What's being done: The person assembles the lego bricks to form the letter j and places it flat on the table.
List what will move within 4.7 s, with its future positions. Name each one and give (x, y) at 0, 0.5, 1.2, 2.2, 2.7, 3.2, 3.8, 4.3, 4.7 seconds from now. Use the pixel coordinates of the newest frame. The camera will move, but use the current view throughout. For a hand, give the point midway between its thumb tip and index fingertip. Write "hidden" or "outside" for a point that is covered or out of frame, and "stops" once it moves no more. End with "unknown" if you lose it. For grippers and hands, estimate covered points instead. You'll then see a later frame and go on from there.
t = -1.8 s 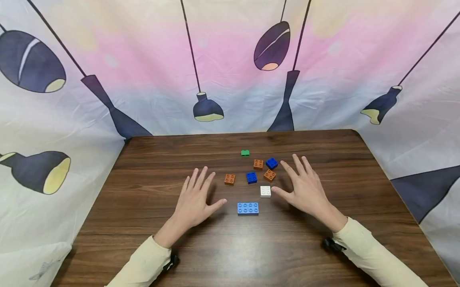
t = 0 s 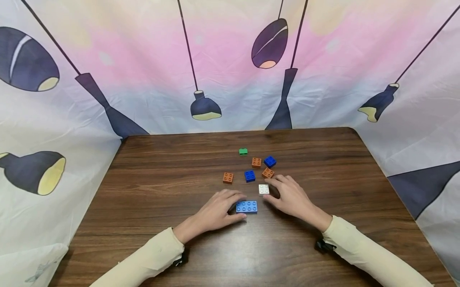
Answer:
light blue long lego brick: (247, 206) (247, 206) (247, 204) (247, 196) stops
left hand: (241, 207) (242, 208) (242, 205) (242, 198) stops
right hand: (259, 189) (257, 190) (257, 191) (259, 186) (254, 190) (251, 194) stops

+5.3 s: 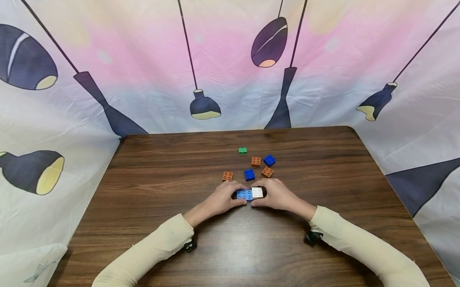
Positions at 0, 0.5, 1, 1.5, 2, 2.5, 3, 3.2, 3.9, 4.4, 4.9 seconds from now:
orange square lego brick: (228, 175) (228, 175) (228, 175) (228, 175) (228, 176) (227, 174) (231, 182) (233, 185) (236, 192) stops
left hand: (241, 197) (233, 183) (224, 173) (224, 176) (224, 178) (223, 176) (228, 184) (230, 188) (233, 194) stops

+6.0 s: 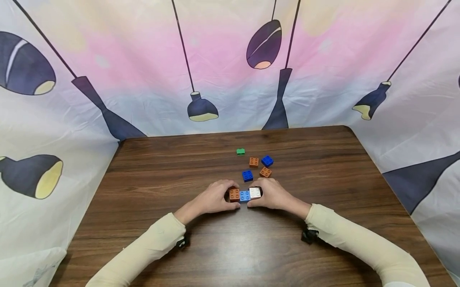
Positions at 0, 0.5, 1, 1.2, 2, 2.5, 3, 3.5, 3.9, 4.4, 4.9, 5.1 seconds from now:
orange square lego brick: (265, 172) (265, 172) (265, 172) (265, 172) (265, 171) (265, 172) (266, 170) (264, 171) (262, 176) (258, 185) (255, 188) (255, 189)
left hand: (234, 197) (244, 197) stops
right hand: (242, 198) (253, 183) (259, 175) (260, 174) (260, 174) (259, 174) (259, 172) (256, 172) (255, 178) (250, 187) (248, 191) (248, 191)

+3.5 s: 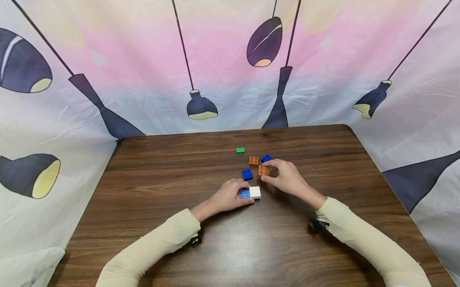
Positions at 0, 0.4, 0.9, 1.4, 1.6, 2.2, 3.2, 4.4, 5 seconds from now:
orange square lego brick: (264, 171) (262, 175) (258, 184) (255, 188) stops
right hand: (256, 171) (255, 177) (250, 186) (248, 190) (248, 190) (247, 191) (248, 192) (259, 161) (261, 159)

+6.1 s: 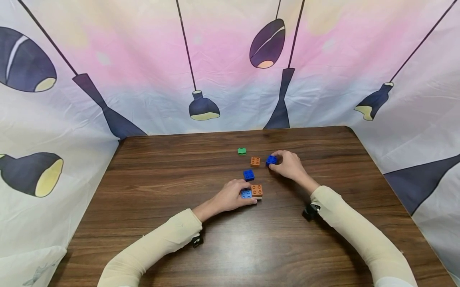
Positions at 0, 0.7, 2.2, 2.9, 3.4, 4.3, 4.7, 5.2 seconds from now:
dark blue square lego brick: (272, 160) (269, 162) (258, 184) stops
right hand: (265, 160) (263, 163) (251, 186) stops

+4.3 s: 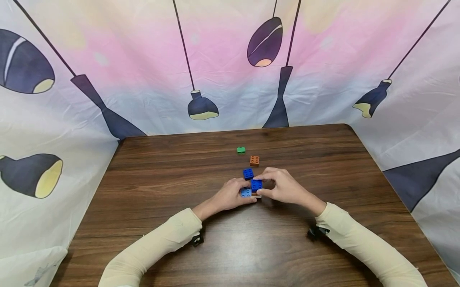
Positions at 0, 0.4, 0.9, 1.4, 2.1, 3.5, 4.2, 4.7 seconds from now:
right hand: (249, 186) (249, 186) (249, 187) (250, 187) (249, 187) (249, 188) (253, 170) (250, 160)

